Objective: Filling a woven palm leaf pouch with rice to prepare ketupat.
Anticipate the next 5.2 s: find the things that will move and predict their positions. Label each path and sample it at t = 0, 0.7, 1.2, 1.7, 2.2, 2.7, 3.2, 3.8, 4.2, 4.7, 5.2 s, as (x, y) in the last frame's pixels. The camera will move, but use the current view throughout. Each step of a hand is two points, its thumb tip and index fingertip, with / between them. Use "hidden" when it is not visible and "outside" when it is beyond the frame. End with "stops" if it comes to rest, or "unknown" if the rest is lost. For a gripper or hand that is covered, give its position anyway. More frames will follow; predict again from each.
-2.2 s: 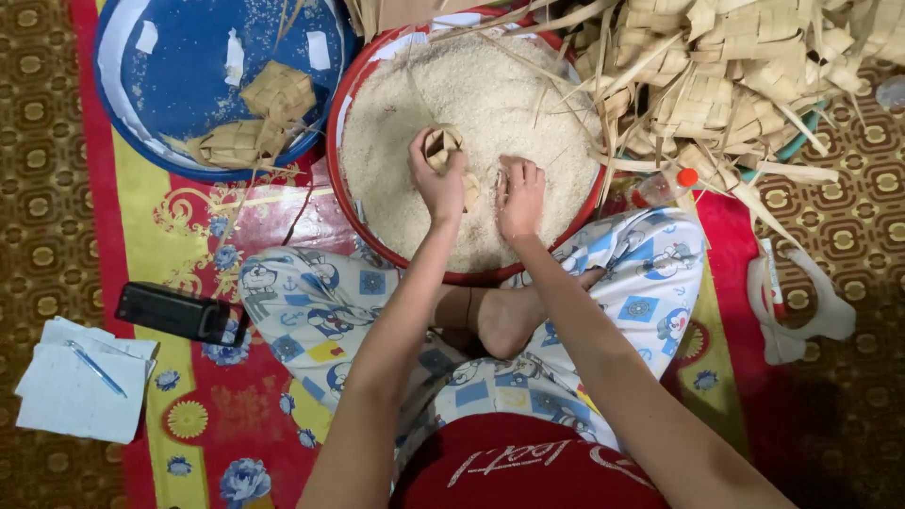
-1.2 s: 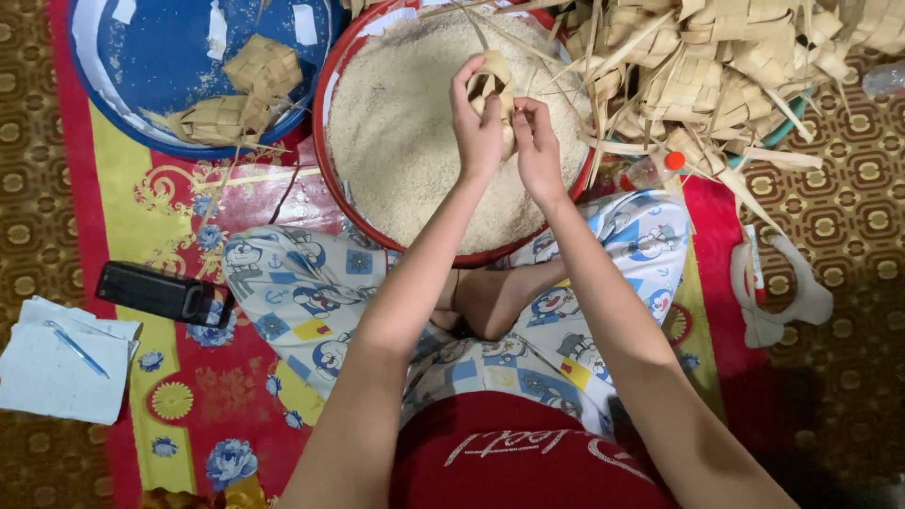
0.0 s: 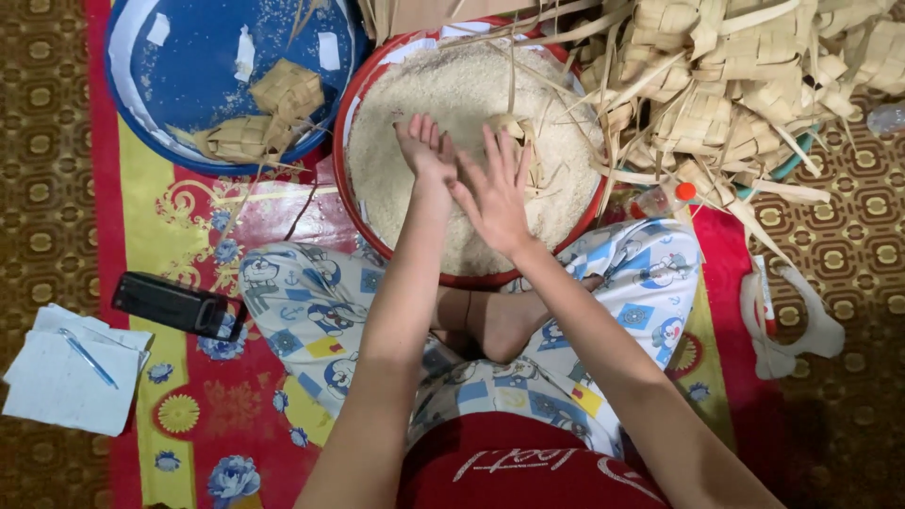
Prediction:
left hand: (394, 123)/(415, 115) (486, 155)/(494, 144) (505, 157)/(509, 154) (517, 152)/(516, 153) (507, 164)/(508, 152) (504, 161)/(508, 160) (409, 170)/(392, 163) (413, 158)/(419, 151) (417, 160)/(427, 163) (464, 121)/(480, 129) (460, 134)/(469, 134)
right hand: (448, 181)/(454, 151) (485, 161)/(490, 139) (486, 187)/(506, 146) (490, 177)/(515, 134) (490, 182)/(511, 147) (487, 180)/(511, 152) stops

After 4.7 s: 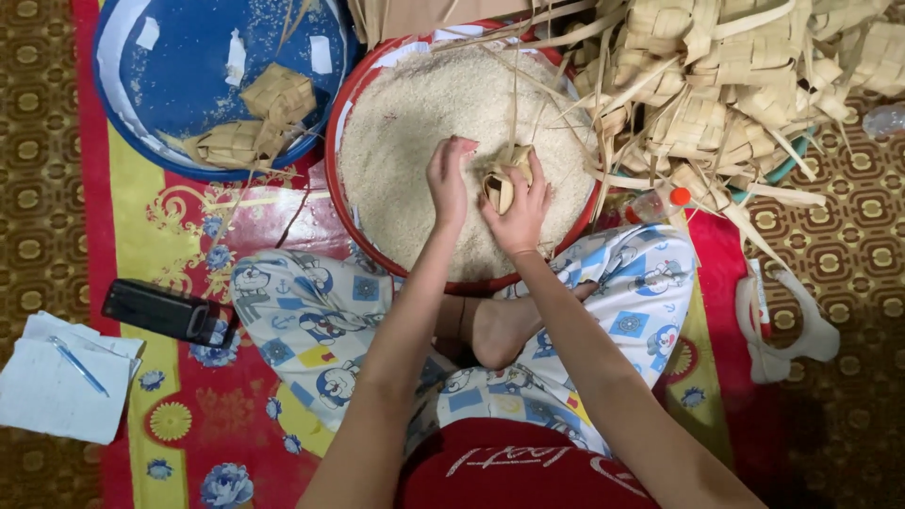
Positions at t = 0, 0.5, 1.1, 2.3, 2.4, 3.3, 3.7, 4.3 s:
left hand: (459, 138)/(475, 146) (455, 150)/(464, 148) (448, 137)/(484, 135) (464, 143)/(492, 143) (475, 143)/(500, 143) (472, 141)/(501, 135) (454, 162)/(453, 158) (461, 144)/(479, 135)

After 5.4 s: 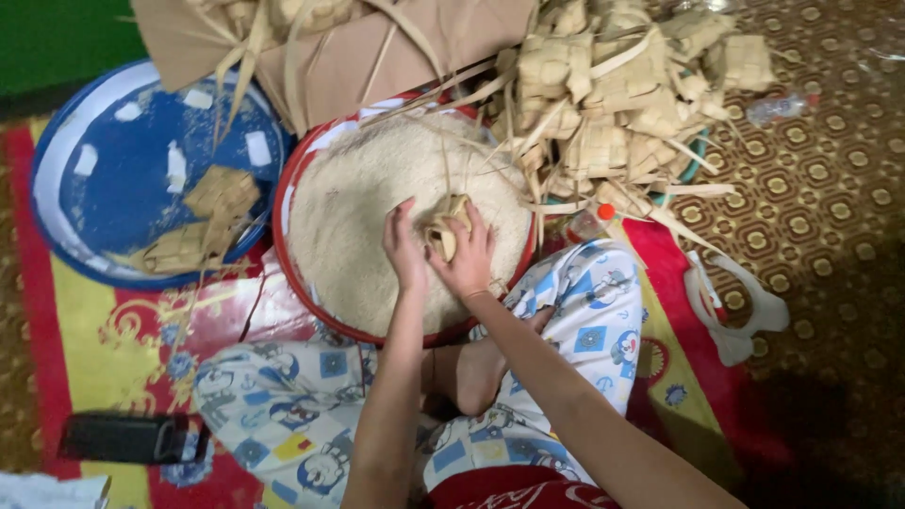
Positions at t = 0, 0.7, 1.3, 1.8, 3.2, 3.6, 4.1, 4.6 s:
left hand: (401, 207)/(410, 200) (393, 203)/(408, 200) (376, 243)/(377, 234) (403, 258)/(374, 240) (399, 269)/(370, 260) (383, 254)/(371, 242) (369, 224)/(374, 217) (424, 243)/(430, 223)

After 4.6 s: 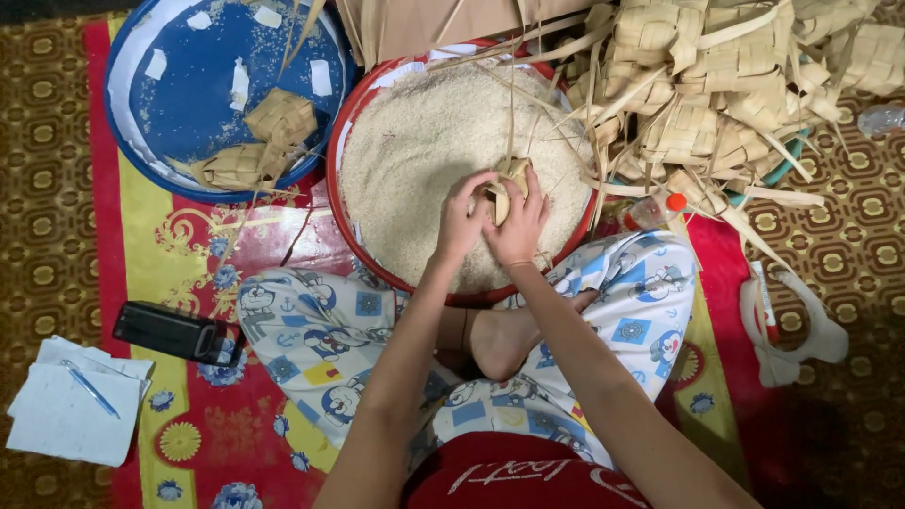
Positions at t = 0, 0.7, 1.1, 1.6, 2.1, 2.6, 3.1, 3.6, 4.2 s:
left hand: (485, 195)/(497, 174) (482, 192)/(493, 181) (485, 195)/(496, 189) (488, 197)/(496, 189) (458, 200)/(447, 200) (447, 204)/(446, 205) (489, 234)/(486, 229) (490, 235)/(485, 233) (503, 222)/(491, 204)
right hand: (478, 203)/(503, 178) (474, 208)/(496, 170) (468, 205)/(490, 172) (476, 199)/(496, 180) (492, 179)/(513, 145) (525, 172)/(540, 165) (530, 263)/(529, 258) (555, 240)/(556, 237) (541, 231)/(539, 228)

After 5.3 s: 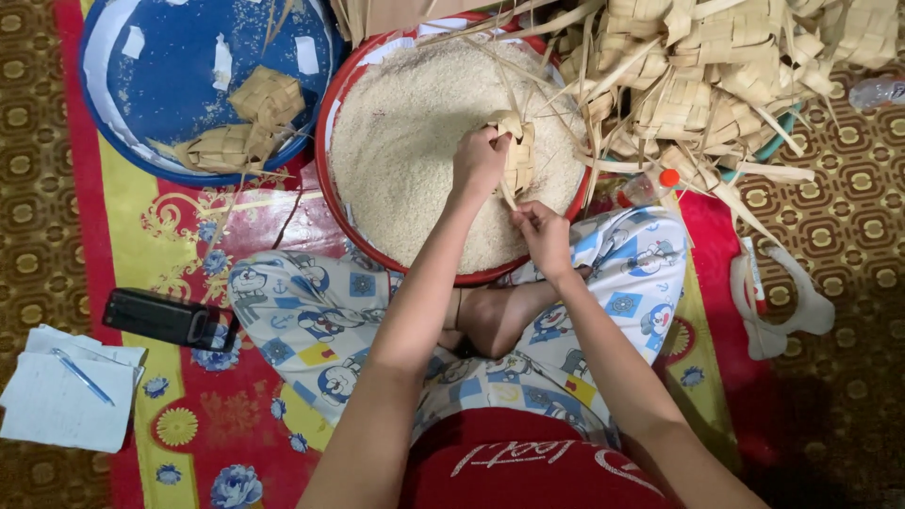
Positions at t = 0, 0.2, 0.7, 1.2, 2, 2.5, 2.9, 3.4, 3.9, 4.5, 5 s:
woven palm leaf pouch: (512, 154) (509, 156) (505, 162) (504, 165) (500, 176) (500, 179) (502, 178) stops
left hand: (512, 137)/(506, 156) (503, 143)/(496, 153) (491, 157)/(484, 164) (490, 170)/(482, 176) (488, 187)/(476, 194) (487, 187)/(477, 193) (489, 188)/(478, 195) (493, 187)/(483, 196) (499, 189)/(488, 196) (500, 188)/(487, 195) (504, 179)/(491, 185)
right hand: (511, 214)/(511, 213) (509, 214)/(509, 213) (509, 211)/(515, 208) (510, 204)/(538, 180) (542, 198)/(535, 179) (543, 176)/(539, 177) (544, 188)/(539, 181) (537, 173)/(529, 165) (539, 148)/(542, 133) (533, 161)/(528, 145) (527, 145)/(521, 153)

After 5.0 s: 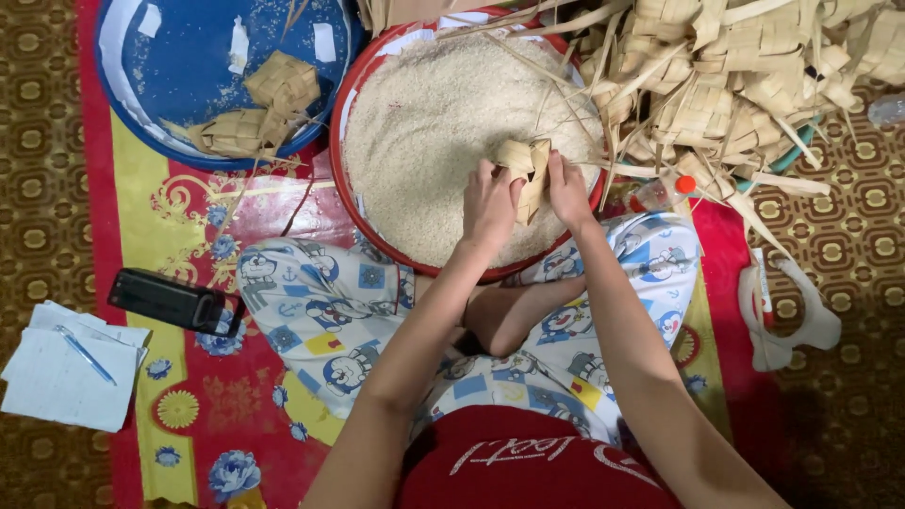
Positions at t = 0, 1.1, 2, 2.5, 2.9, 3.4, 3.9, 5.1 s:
left hand: (523, 181)/(508, 186) (514, 188)/(504, 191) (430, 167)/(432, 161) (427, 144)/(459, 146) (466, 132)/(485, 131) (422, 137)/(449, 134) (445, 136)/(458, 130) (445, 137)/(456, 134)
right hand: (549, 147)/(540, 155) (508, 174)/(502, 152) (479, 182)/(506, 155) (479, 181)/(507, 155) (481, 181)/(507, 154) (478, 179)/(506, 152) stops

